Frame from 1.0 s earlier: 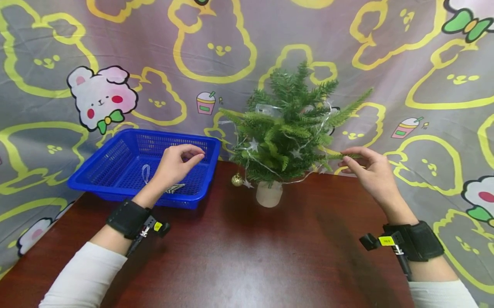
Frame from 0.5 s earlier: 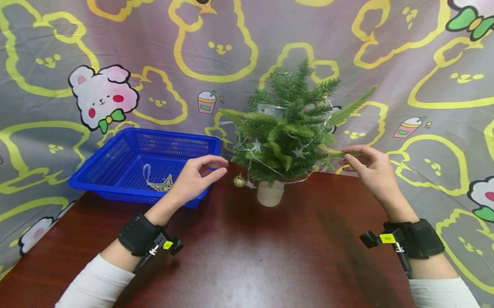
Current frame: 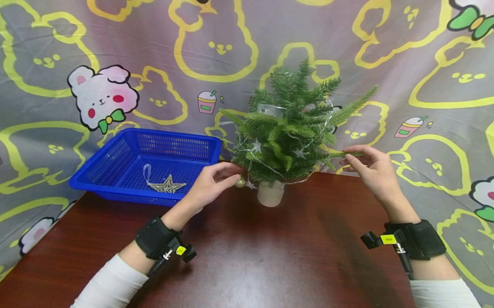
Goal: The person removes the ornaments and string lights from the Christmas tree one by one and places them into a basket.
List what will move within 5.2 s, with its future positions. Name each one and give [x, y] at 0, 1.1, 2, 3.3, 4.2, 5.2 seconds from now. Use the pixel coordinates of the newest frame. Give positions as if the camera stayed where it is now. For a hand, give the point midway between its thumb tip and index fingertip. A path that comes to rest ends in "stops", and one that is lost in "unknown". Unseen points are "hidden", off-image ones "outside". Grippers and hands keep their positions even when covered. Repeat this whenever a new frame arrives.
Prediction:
small gold ball ornament: [241, 183] [234, 182] [228, 174] [224, 171] [204, 166] [186, 166]
left hand: [240, 174] [238, 171] [231, 162] [227, 159] [206, 155] [190, 157]

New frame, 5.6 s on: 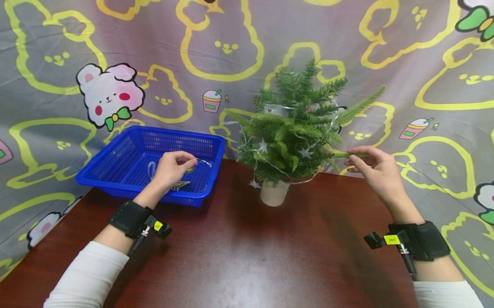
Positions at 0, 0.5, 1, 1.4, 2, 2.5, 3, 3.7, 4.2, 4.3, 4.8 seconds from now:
left hand: [195, 161] [194, 165] [193, 168] [191, 177] [189, 185] [187, 191] [192, 181] [233, 166] [245, 175] [248, 177] [257, 180]
right hand: [349, 155] [349, 154] [349, 155] [350, 155] [349, 155] [349, 154] [350, 153] [350, 151] [363, 146] [361, 146] [334, 154]

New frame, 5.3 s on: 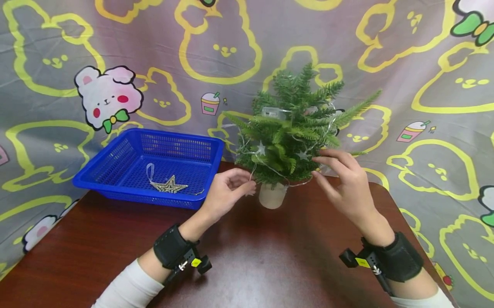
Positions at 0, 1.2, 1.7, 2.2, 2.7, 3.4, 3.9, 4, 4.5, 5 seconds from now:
left hand: [253, 183] [231, 171] [224, 165] [220, 154] [217, 156] [224, 146] [219, 143] [218, 142] [218, 139] [222, 137]
right hand: [314, 166] [322, 164] [324, 163] [325, 163] [325, 163] [326, 160] [326, 161] [328, 161] [321, 175] [286, 179]

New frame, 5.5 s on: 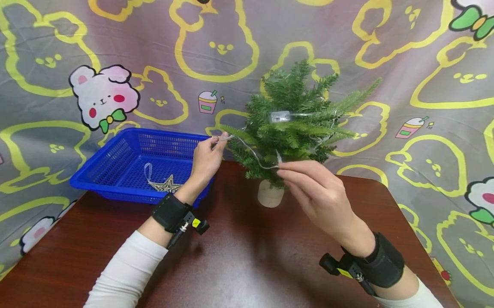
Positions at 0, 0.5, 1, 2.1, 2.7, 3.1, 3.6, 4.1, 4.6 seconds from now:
star string lights: [279, 154] [282, 158] [283, 160] stops
left hand: [226, 138] [216, 139] [215, 142] [222, 141] [225, 139] [215, 122] [220, 122] [213, 125] [227, 129]
right hand: [280, 178] [296, 175] [313, 172] [343, 161] [346, 160] stops

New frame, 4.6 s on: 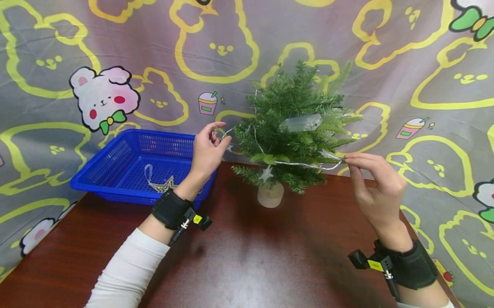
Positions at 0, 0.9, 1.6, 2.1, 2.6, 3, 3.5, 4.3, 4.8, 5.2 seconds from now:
left hand: [228, 130] [226, 139] [228, 138] [225, 139] [219, 137] [223, 139] [222, 135] [220, 136] [217, 133] [220, 137]
right hand: [350, 159] [349, 160] [317, 189] [289, 190] [296, 188] [305, 186] [314, 184] [324, 179] [327, 176] [332, 173]

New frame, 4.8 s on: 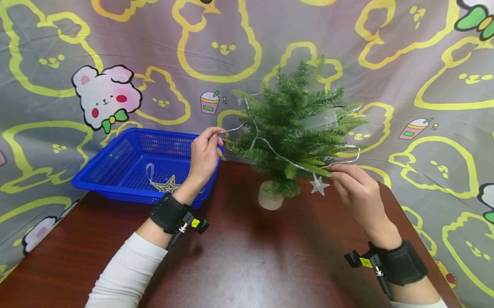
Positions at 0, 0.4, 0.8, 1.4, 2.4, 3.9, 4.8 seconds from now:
left hand: [220, 132] [223, 136] [223, 144] [227, 133] [230, 135] [214, 128] [228, 141]
right hand: [331, 176] [335, 173] [337, 169] [340, 166] [365, 163] [357, 161] [364, 158]

